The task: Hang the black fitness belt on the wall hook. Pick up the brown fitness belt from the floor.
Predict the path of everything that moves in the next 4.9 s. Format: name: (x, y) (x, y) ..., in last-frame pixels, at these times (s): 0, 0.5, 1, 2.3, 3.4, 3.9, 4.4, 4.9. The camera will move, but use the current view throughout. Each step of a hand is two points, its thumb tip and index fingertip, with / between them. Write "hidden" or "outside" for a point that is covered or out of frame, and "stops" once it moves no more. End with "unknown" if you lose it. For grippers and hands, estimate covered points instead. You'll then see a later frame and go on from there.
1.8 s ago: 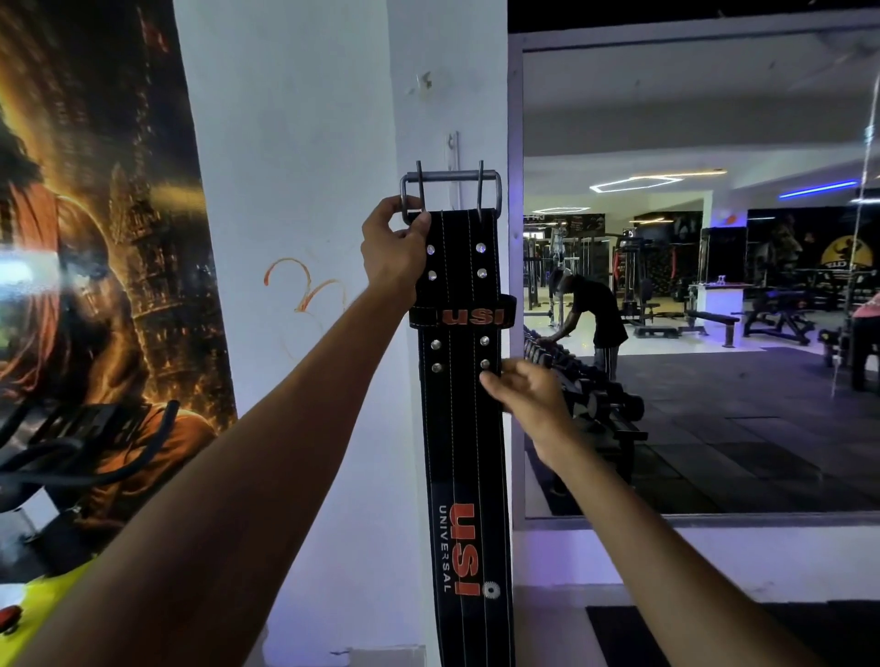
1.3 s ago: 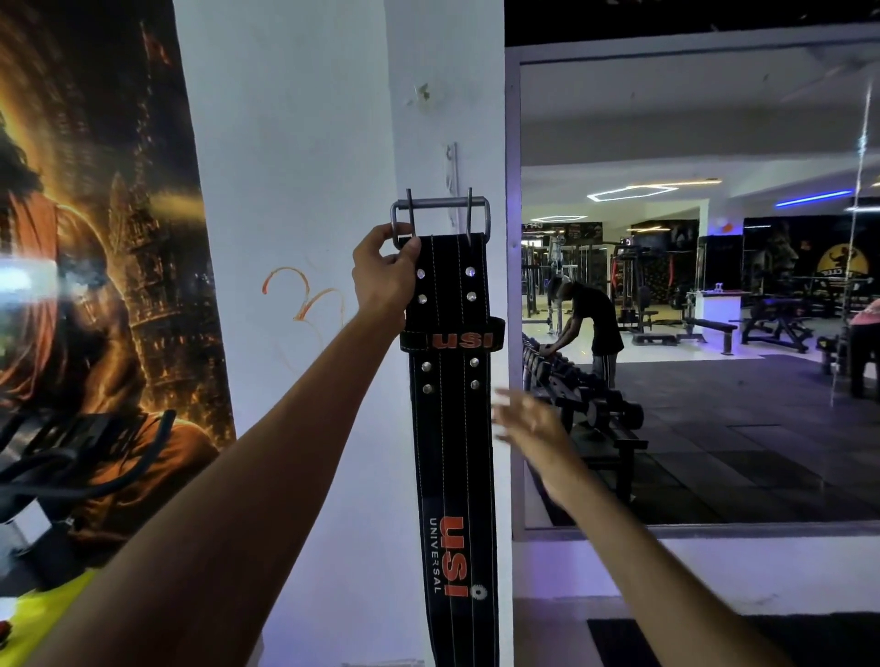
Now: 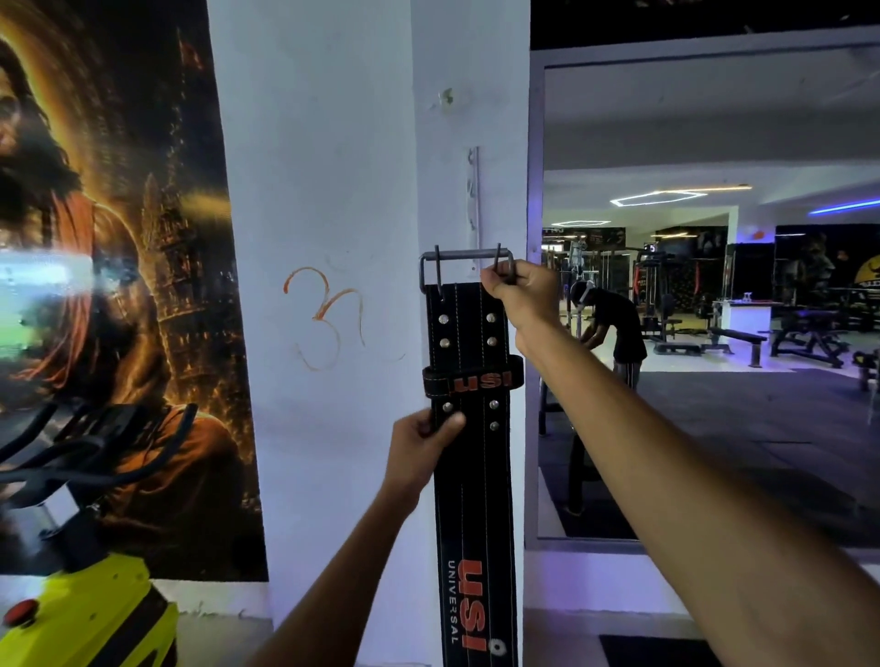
black USI fitness belt with red lettering: (474, 468) (487, 468) (500, 475) (482, 394) (477, 369) (467, 385) stops
left hand: (460, 419)/(468, 421) (473, 461)/(467, 481) (491, 509)/(460, 530) (461, 279)/(461, 277) (460, 275)/(450, 271) (383, 449)/(384, 444) outside outside
right hand: (482, 277)/(487, 272) (515, 273)/(520, 269) (516, 276)/(521, 272) (492, 276)/(503, 261) (496, 274)/(498, 253) (431, 456)/(426, 441) outside outside

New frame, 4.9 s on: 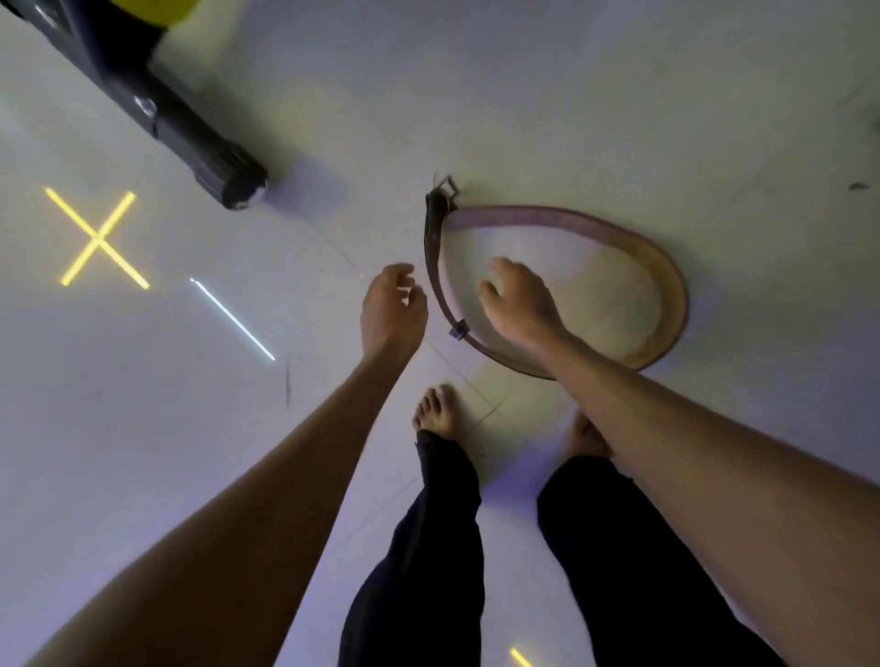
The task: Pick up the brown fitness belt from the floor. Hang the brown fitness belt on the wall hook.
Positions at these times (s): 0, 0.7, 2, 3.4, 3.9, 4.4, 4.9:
brown and black Rishi Fitness belt: (591, 227) (574, 396) hidden hidden hidden hidden hidden
left hand: (412, 289)/(410, 271) (434, 222)/(416, 217) unknown
right hand: (486, 283)/(493, 276) (470, 262)/(487, 212) unknown

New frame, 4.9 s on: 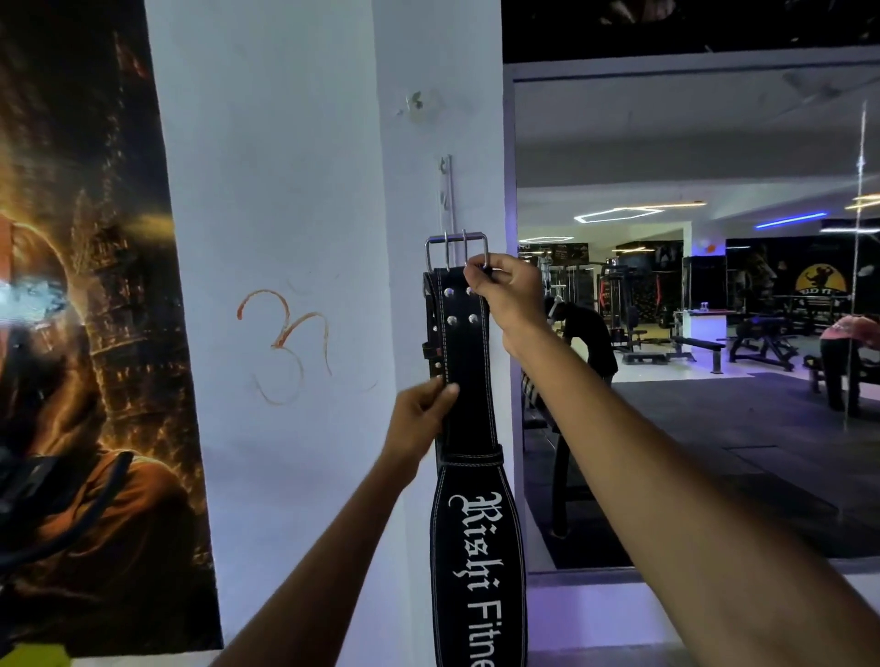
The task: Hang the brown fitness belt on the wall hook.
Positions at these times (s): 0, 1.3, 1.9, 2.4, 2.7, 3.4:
brown and black Rishi Fitness belt: (472, 474) (475, 491) (493, 460) (473, 391) (466, 352) (459, 320)
left hand: (453, 391)/(465, 398) (442, 379)/(431, 368) (473, 292)/(473, 277) (448, 261)/(451, 247) (445, 224)/(446, 217) (440, 203)/(438, 197)
right hand: (468, 275)/(472, 266) (478, 310)/(505, 298) (495, 292)/(495, 270) (464, 258)/(463, 250) (464, 227)/(464, 220) (452, 203)/(464, 195)

